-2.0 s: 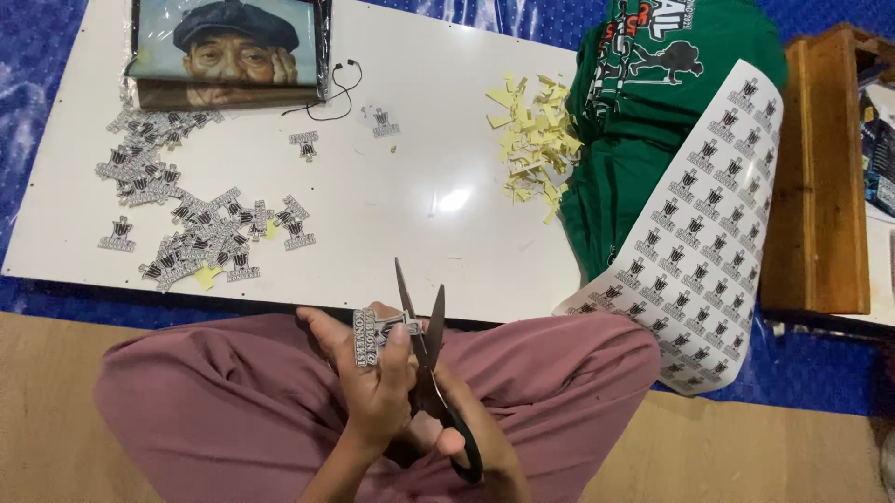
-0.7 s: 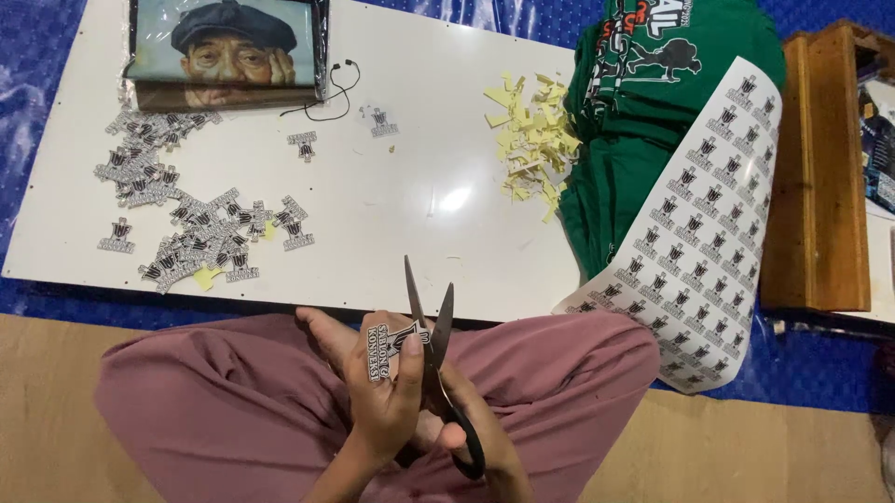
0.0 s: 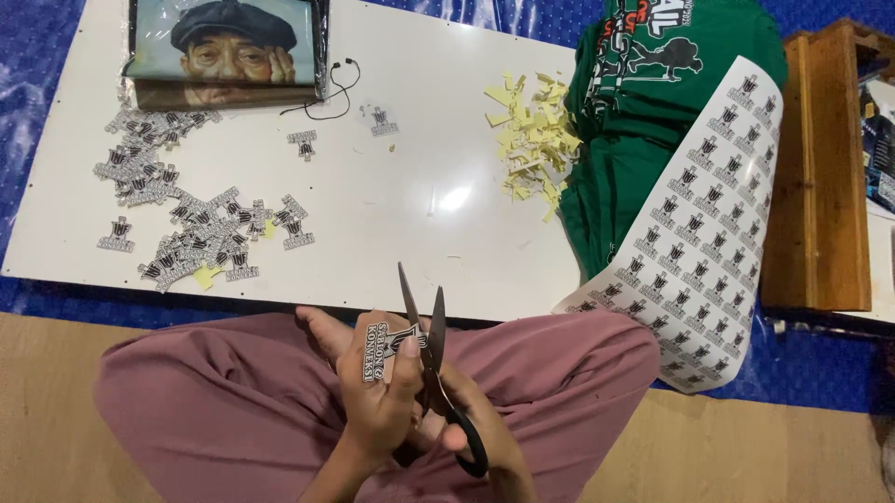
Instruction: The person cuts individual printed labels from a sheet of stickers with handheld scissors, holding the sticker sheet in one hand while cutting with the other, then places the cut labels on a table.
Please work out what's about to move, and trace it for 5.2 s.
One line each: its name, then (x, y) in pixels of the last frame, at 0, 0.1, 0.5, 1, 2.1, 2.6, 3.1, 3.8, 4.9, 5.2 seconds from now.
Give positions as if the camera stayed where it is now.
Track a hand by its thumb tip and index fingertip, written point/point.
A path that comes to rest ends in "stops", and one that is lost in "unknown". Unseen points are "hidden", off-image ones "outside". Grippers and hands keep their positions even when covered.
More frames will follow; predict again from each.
black-handled scissors: (432, 379) (432, 379) (440, 375) (442, 373) (450, 372) (448, 373) (444, 375) stops
contour-trimmed label with yellow backing: (389, 347) (389, 346) (400, 357) (403, 357) (385, 332) (412, 337) (407, 338) (409, 345) (402, 337) (402, 331)
left hand: (408, 338)/(417, 337) (410, 340)/(415, 333) (423, 342)/(423, 349) (426, 344)/(432, 358) (400, 335)/(399, 333) (427, 341)/(426, 338) (420, 340)/(412, 351) (425, 344)/(420, 332) (414, 345)/(411, 344) (410, 342)/(409, 346)
right hand: (454, 419)/(407, 351) (464, 435)/(402, 355) (469, 437)/(411, 343) (461, 437)/(408, 340) (465, 431)/(428, 326) (460, 431)/(428, 333) (449, 429)/(425, 343) (467, 446)/(422, 335) (468, 438)/(414, 354) (468, 436)/(411, 357)

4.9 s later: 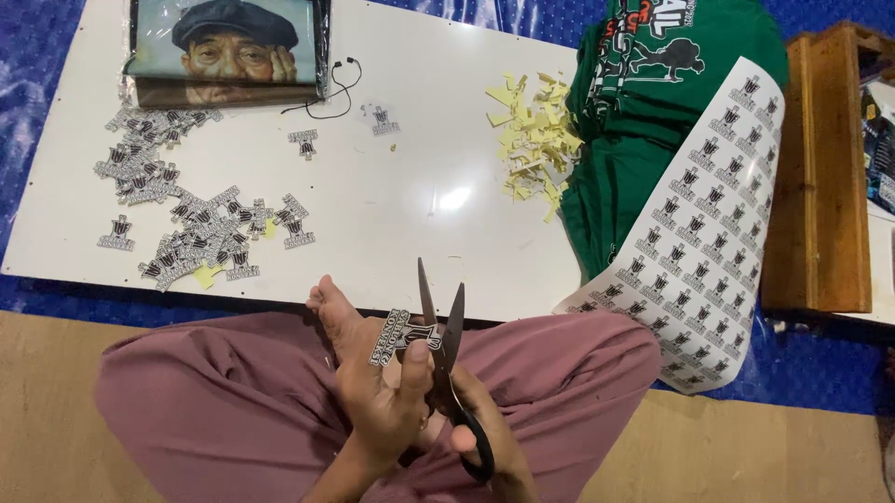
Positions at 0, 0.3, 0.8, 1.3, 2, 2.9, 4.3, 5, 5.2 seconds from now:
contour-trimmed label with yellow backing: (401, 337) (401, 330) (399, 322) (403, 314) (405, 316) (406, 315) (409, 313) (406, 313) (401, 323)
left hand: (413, 344)/(410, 343) (410, 342)/(409, 346) (402, 338)/(386, 347) (397, 333)/(391, 345) (405, 330)/(401, 352) (404, 331)/(398, 352) (409, 328)/(399, 346) (411, 329)/(394, 357) (419, 331)/(410, 336)
right hand: (467, 438)/(413, 353) (467, 436)/(411, 356) (466, 441)/(418, 406) (460, 443)/(416, 403) (465, 439)/(402, 392) (462, 442)/(417, 404) (459, 427)/(422, 404) (462, 433)/(417, 394) (458, 428)/(404, 370)

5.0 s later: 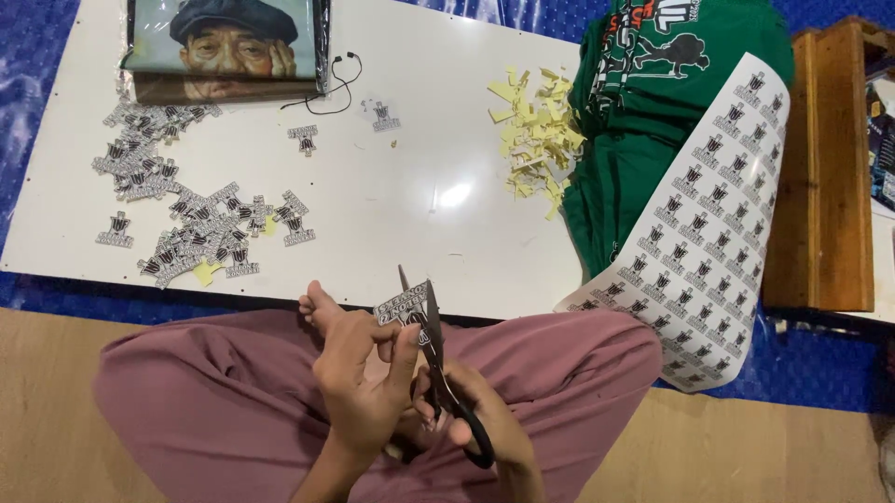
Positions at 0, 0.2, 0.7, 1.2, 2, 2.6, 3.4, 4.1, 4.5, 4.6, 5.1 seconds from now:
black-handled scissors: (438, 372) (439, 369) (442, 369) (441, 371) (436, 360) (434, 355) (520, 288) (532, 283) (528, 279) (529, 278) (538, 294)
contour-trimmed label with yellow backing: (408, 312) (403, 321) (407, 337) (404, 342) (401, 332) (401, 328) (316, 221) stops
left hand: (413, 328)/(396, 355) (422, 329)/(412, 334) (423, 327)/(416, 366) (420, 328)/(414, 370) (420, 321)/(408, 353) (420, 315)/(409, 353) (388, 264)/(329, 246) (523, 204)/(515, 171) (423, 229)/(377, 193) (450, 233)/(411, 189) (562, 187)/(526, 135)
right hand: (465, 433)/(419, 392) (460, 427)/(406, 368) (463, 431)/(416, 384) (466, 429)/(420, 394) (453, 422)/(413, 380) (438, 412)/(415, 376) (500, 294)/(500, 293) (513, 283)/(512, 283) (509, 279)/(509, 276) (511, 279)/(510, 274) (512, 295)/(519, 285)

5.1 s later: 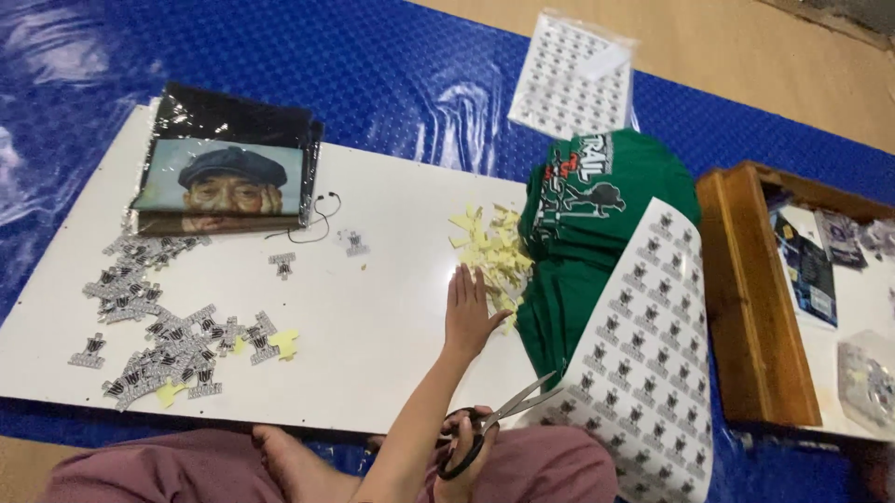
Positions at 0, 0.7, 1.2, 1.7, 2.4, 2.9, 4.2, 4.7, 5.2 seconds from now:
black-handled scissors: (492, 418) (478, 397) (472, 394) (464, 389) (436, 397) (431, 423) (422, 401) (421, 402) (431, 382)
square printed label: (355, 243) (372, 280) (386, 310) (383, 331) (377, 364) (377, 364) (363, 372) (353, 369) (386, 413)
small printed label: (344, 236) (344, 236) (344, 236) (385, 308) (382, 337) stops
left hand: (512, 312)/(478, 267) (378, 266)/(370, 236) (374, 292)/(351, 255) (390, 349)/(391, 315) (370, 376)/(365, 363) (342, 359)/(346, 350) (356, 386)/(343, 368) (358, 376)/(351, 383) (394, 426)/(380, 452)
right hand: (467, 419)/(474, 408) (459, 398)/(459, 394) (453, 397)/(453, 391) (442, 395)/(445, 391) (410, 408)/(415, 403) (402, 440)/(414, 424) (393, 414)/(405, 405) (394, 416)/(404, 404) (398, 407)/(414, 392)

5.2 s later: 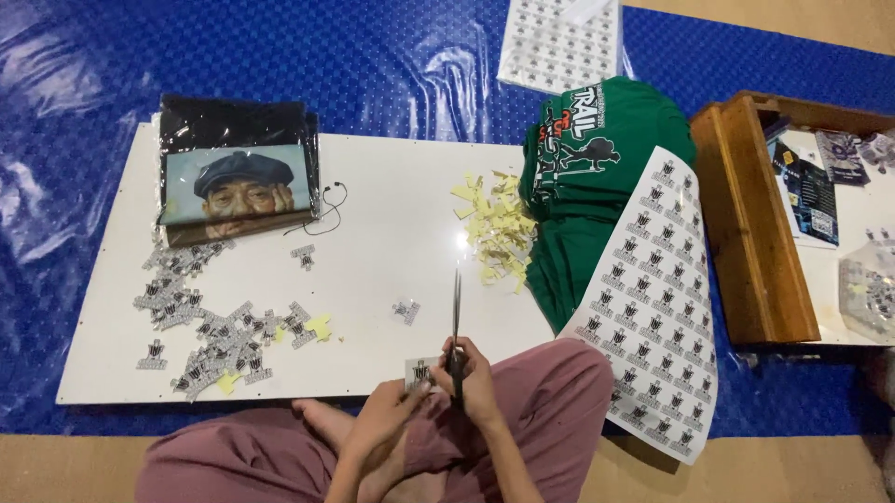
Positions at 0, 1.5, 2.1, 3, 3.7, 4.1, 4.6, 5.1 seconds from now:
black-handled scissors: (456, 342) (449, 352) (439, 377) (422, 409) (424, 419) (424, 419) (425, 426) (426, 430)
square printed label: (421, 373) (415, 381) (431, 410) (394, 365) (400, 377) (397, 378) (399, 386) (397, 390)
left hand: (429, 384)/(420, 406) (415, 383)/(403, 391) (431, 413)/(423, 429) (399, 382)/(399, 400) (408, 394)/(406, 389) (400, 398)/(408, 380) (401, 410)/(322, 395) (406, 411)/(406, 410)
right hand: (430, 367)/(442, 353) (425, 387)/(435, 367) (438, 401)/(430, 385) (424, 457)/(397, 411) (434, 411)/(410, 420) (428, 437)/(412, 418) (438, 425)/(412, 423) (440, 432)/(416, 427)

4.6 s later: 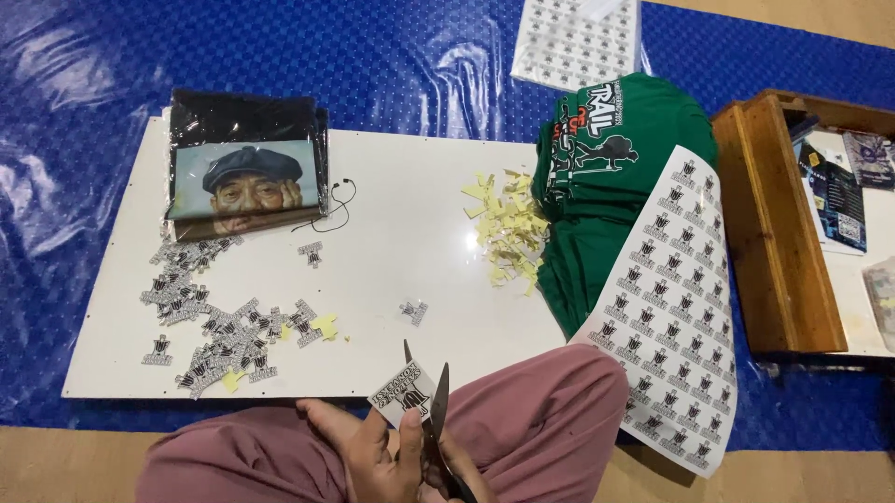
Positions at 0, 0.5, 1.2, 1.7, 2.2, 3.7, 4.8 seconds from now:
black-handled scissors: (431, 435) (432, 438) (434, 445) (435, 449) (437, 450) (435, 455) (435, 458)
square printed label: (404, 395) (402, 400) (406, 406) (409, 409) (414, 410) (412, 417) (411, 419)
left hand: (406, 419)/(324, 403) (411, 422)/(411, 420) (410, 425)/(413, 414) (411, 426)/(405, 427) (412, 431)/(390, 446) (410, 434)/(400, 447) (410, 436)/(395, 458)
right hand: (445, 434)/(417, 431) (446, 440)/(421, 435) (441, 433)/(420, 463) (444, 434)/(420, 465) (432, 452)/(420, 472) (428, 486)/(422, 488) (432, 476)/(424, 490)

